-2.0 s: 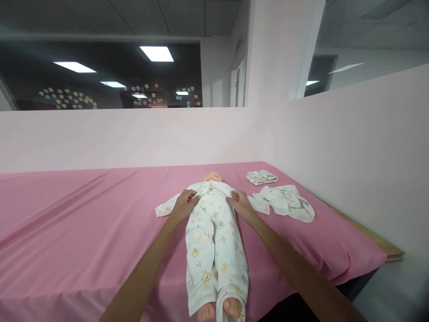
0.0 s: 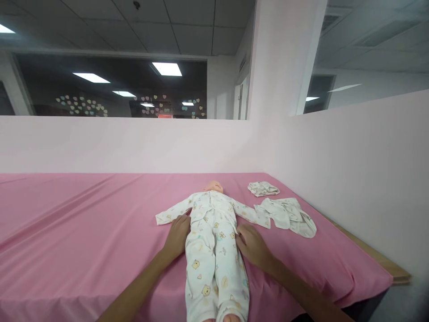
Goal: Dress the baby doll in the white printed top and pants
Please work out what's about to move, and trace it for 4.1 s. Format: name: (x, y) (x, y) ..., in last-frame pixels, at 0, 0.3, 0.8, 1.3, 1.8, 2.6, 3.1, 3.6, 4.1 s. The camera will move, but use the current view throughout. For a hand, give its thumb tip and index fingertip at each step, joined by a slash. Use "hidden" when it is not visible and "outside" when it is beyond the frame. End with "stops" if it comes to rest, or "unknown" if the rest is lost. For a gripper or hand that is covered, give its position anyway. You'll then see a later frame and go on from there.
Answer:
left hand: (193, 227)/(193, 231) (190, 218)/(193, 216) (210, 224)/(207, 231) (198, 199)/(198, 202) (193, 213)/(194, 217) (194, 217)/(199, 212) (194, 219)/(196, 210) (194, 218)/(197, 214) (195, 218)/(197, 215)
right hand: (239, 233)/(242, 240) (233, 218)/(225, 215) (219, 218)/(217, 223) (232, 193)/(229, 192) (235, 206)/(232, 208) (228, 215)/(227, 214) stops

